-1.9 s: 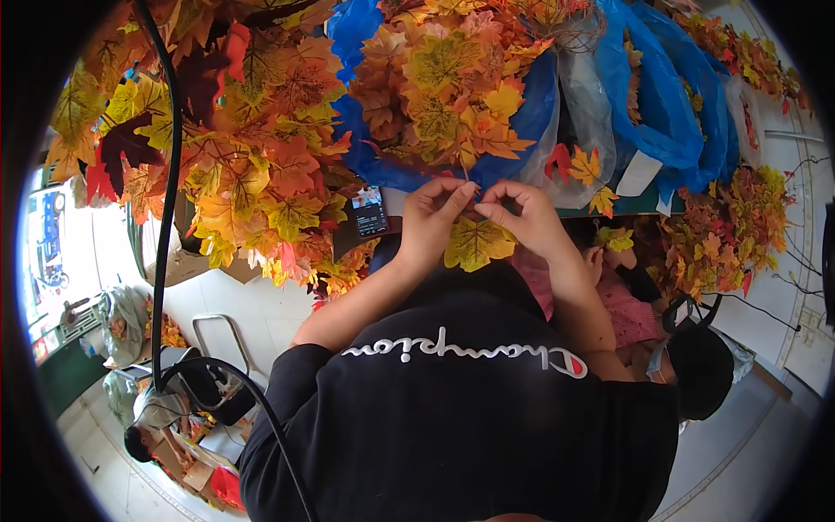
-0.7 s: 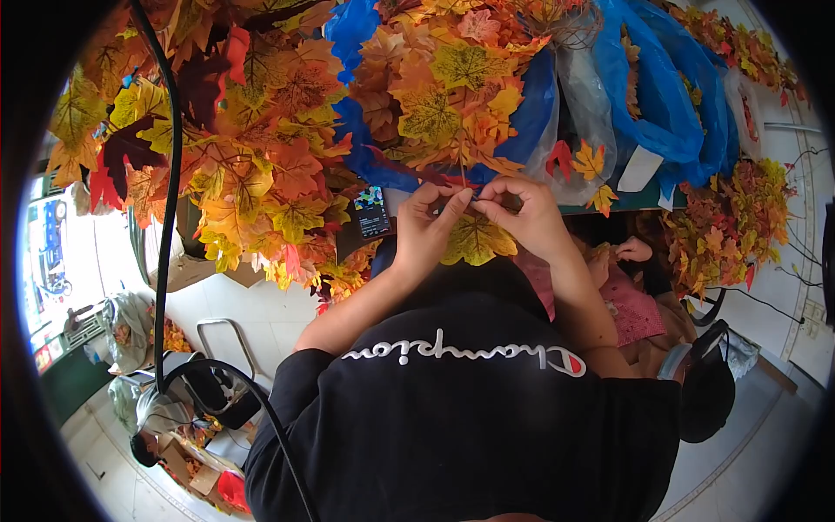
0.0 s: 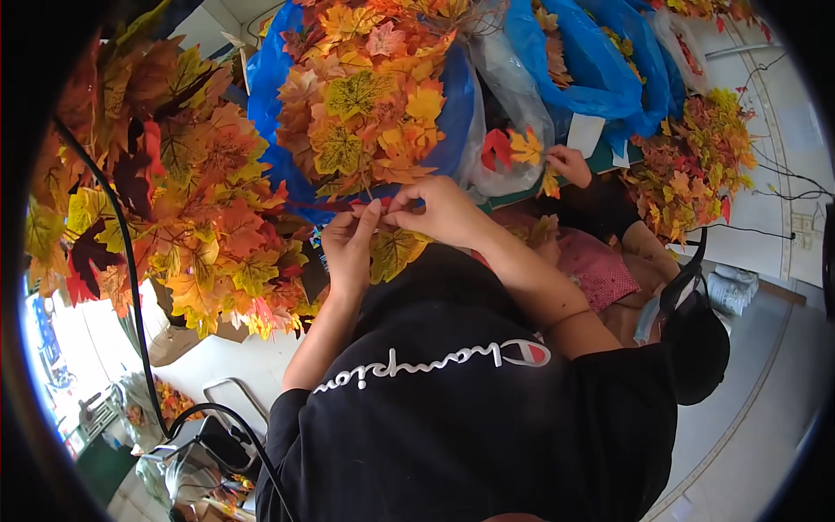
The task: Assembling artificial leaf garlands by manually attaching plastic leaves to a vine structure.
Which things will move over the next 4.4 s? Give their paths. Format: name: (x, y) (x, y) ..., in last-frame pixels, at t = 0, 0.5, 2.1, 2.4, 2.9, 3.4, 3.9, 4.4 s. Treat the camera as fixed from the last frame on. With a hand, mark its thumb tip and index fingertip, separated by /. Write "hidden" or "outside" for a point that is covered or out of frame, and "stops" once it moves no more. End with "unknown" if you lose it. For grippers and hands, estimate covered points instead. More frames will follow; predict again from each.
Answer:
artificial maple leaf garland branch: (365, 157) (365, 154) (380, 160) (377, 167) (386, 172) (465, 212) (443, 284) (320, 350)
left hand: (373, 208)/(379, 213) (378, 206)/(380, 212) (382, 229)/(402, 228) (383, 225)/(397, 223) (404, 228)/(408, 223) (473, 320)/(472, 315) (430, 323)/(434, 332) (307, 393)/(304, 394)
right hand: (395, 220)/(397, 215) (389, 217)/(392, 211) (404, 194)/(401, 194) (400, 186)/(390, 185) (414, 202)/(403, 188) (519, 299)/(508, 275) (459, 307)/(460, 303) (330, 107)/(336, 105)

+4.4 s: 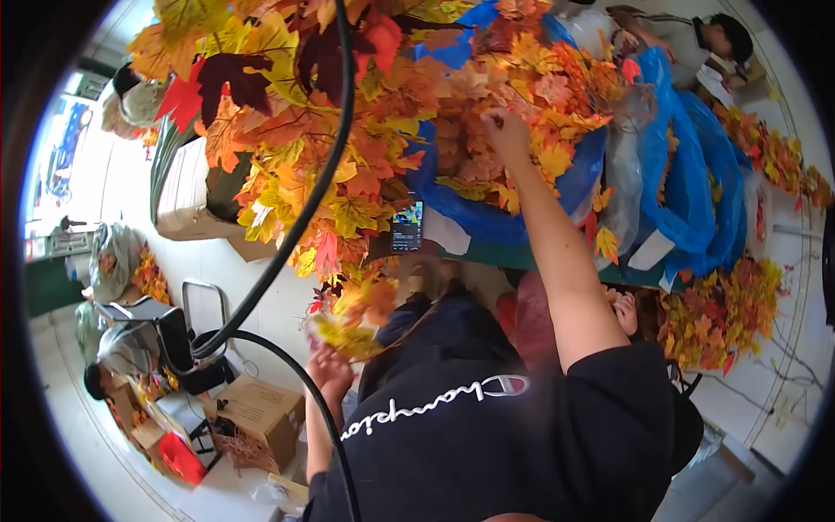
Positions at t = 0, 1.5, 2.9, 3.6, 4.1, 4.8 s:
artificial maple leaf garland branch: (355, 313) (356, 298) (365, 293) (389, 285) (416, 301) (418, 297)
peach maple leaf sprig: hidden (427, 278) (421, 292) (436, 306) (454, 360) (462, 363)
left hand: (319, 344)/(317, 344) (390, 306)/(392, 299) (395, 301)/(399, 294) (412, 312)/(421, 311) (425, 345)/(426, 351) (431, 348)/(432, 352)
right hand: (487, 117)/(490, 117) (423, 275)/(420, 272) (420, 288)/(420, 282) (440, 291)/(430, 284) (452, 354)/(447, 346) (458, 358)/(455, 352)

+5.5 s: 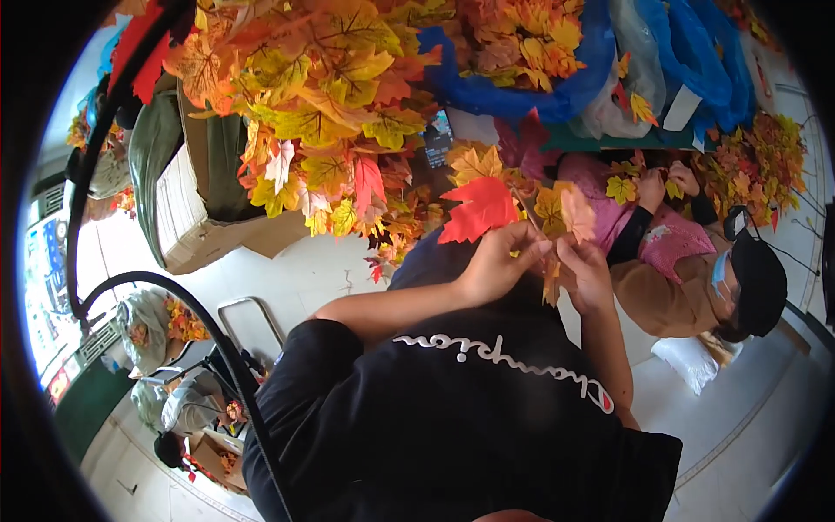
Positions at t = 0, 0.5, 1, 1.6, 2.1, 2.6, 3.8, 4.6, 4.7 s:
artificial maple leaf garland branch: (502, 189) (522, 181) (513, 161) (535, 211) (520, 223) (511, 203) (448, 213) (473, 191) (488, 187)
peach maple leaf sprig: (565, 238) (567, 247) (563, 229) (561, 281) hidden hidden hidden hidden hidden
orange maple leaf sprig: hidden hidden hidden hidden hidden hidden outside outside (519, 24)
left hand: (545, 246)/(540, 251) (552, 235)/(544, 242) (535, 197)/(541, 210) (567, 275)/(558, 281) (510, 207)/(511, 214) (498, 185)/(504, 192) (446, 249)/(445, 255) (443, 198)/(452, 193) (452, 191)/(462, 184)
right hand: (558, 245)/(554, 242) (563, 243)/(562, 241) (575, 216)/(565, 211) (563, 235)/(571, 218) (562, 206)/(564, 198) (498, 187)/(490, 183) outside outside (519, 30)/(514, 29)

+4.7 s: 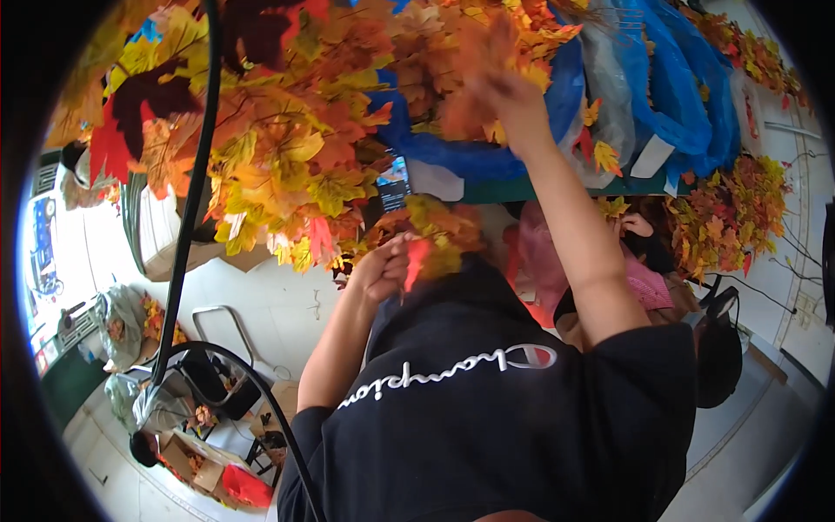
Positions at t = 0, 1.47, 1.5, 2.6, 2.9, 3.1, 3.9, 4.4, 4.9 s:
artificial maple leaf garland branch: (434, 238) (473, 236) (473, 236) (436, 237) (420, 247) (403, 247) (404, 247) (395, 238) (392, 236)
orange maple leaf sprig: (476, 78) (447, 254) (447, 254) (467, 255) (448, 260) (425, 254) (437, 245) hidden hidden
yellow-green maple leaf sprig: hidden hidden hidden hidden hidden (433, 120) (459, 175) (443, 280) (442, 284)
left hand: (400, 240)/(410, 234) (444, 262)/(449, 245) (444, 264)/(449, 245) (440, 249)/(451, 254) (430, 251)/(437, 258) (408, 261)/(410, 255) (412, 250)/(417, 249) stops
right hand: (474, 86)/(472, 83) (461, 256)/(447, 257) (460, 258)/(445, 262) (466, 240)/(451, 247) (458, 193)/(457, 186) (438, 110)/(441, 105) (474, 163)/(473, 156) (435, 260)/(439, 254) (431, 262)/(444, 247)

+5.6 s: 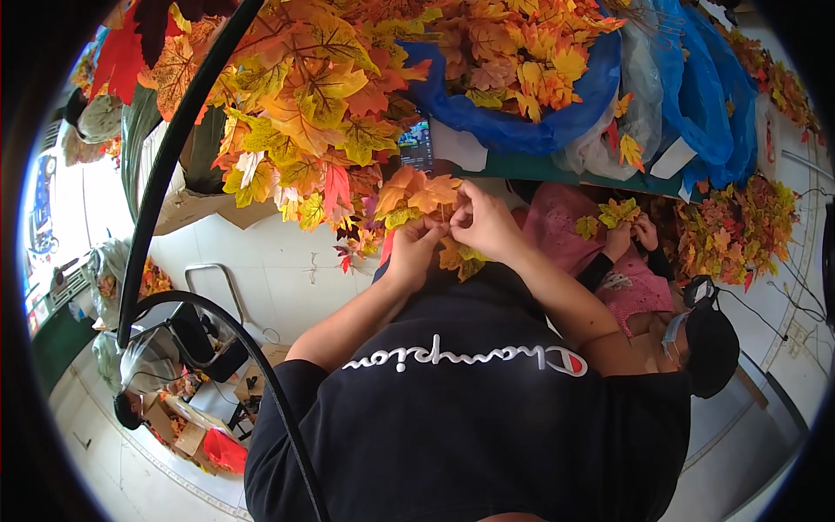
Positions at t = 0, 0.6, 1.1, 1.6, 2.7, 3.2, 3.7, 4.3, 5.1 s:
artificial maple leaf garland branch: (417, 202) (420, 211) (437, 211) (462, 196) (465, 213) (474, 201) (454, 206) (464, 198) (438, 213)
left hand: (442, 228)/(444, 229) (438, 227)/(441, 232) (445, 233)/(450, 236) (442, 221)/(450, 222) (455, 226)/(463, 226) (456, 231)/(460, 230) (447, 222)/(453, 225) (450, 208)/(455, 213) (427, 235)/(433, 240)
right hand: (456, 225)/(461, 202) (454, 234)/(463, 216) (472, 224)/(472, 209) (442, 243)/(449, 233) (498, 232)/(489, 202) (481, 227)/(473, 213) (462, 206)/(463, 190) (511, 175)/(512, 177) (458, 74)/(459, 71)

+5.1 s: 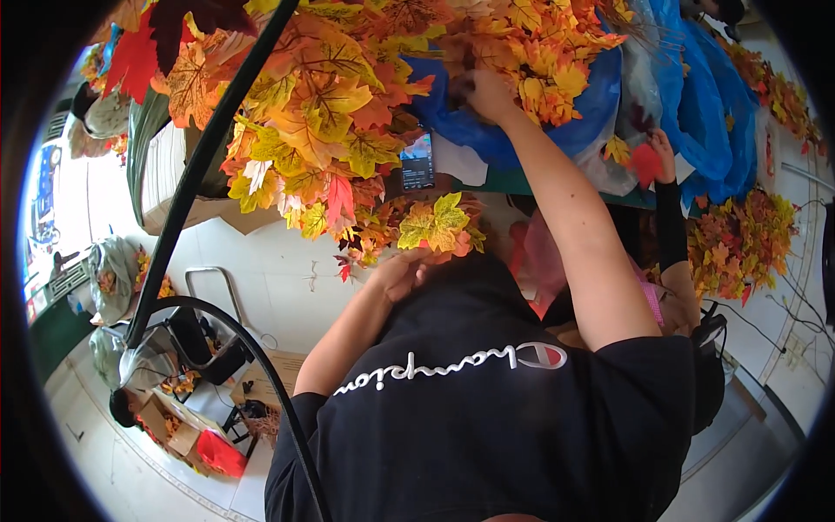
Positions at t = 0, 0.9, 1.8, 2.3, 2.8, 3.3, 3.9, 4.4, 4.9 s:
artificial maple leaf garland branch: (437, 226) (443, 224) (450, 219) (463, 205) (462, 206) (464, 206) (464, 211) (477, 213) (471, 199)
yellow-green maple leaf sprig: hidden (467, 79) (472, 218) (479, 253) (480, 256) (481, 257) (482, 254) (489, 238) hidden
left hand: (426, 247)/(432, 253) (431, 241)/(438, 243) (455, 237)/(463, 237) (456, 230)/(461, 230) (456, 231)/(464, 230) (460, 232)/(468, 232) (466, 234)/(473, 235) (460, 240)/(468, 243) (457, 230)/(465, 230)
right hand: (460, 89)/(461, 85) (480, 68)/(478, 67) (469, 225)/(472, 225) (474, 248)/(481, 236) (471, 250)/(483, 237) (472, 247)/(483, 235) (478, 246)/(479, 226) (486, 235)/(490, 220) (462, 250)/(472, 250)

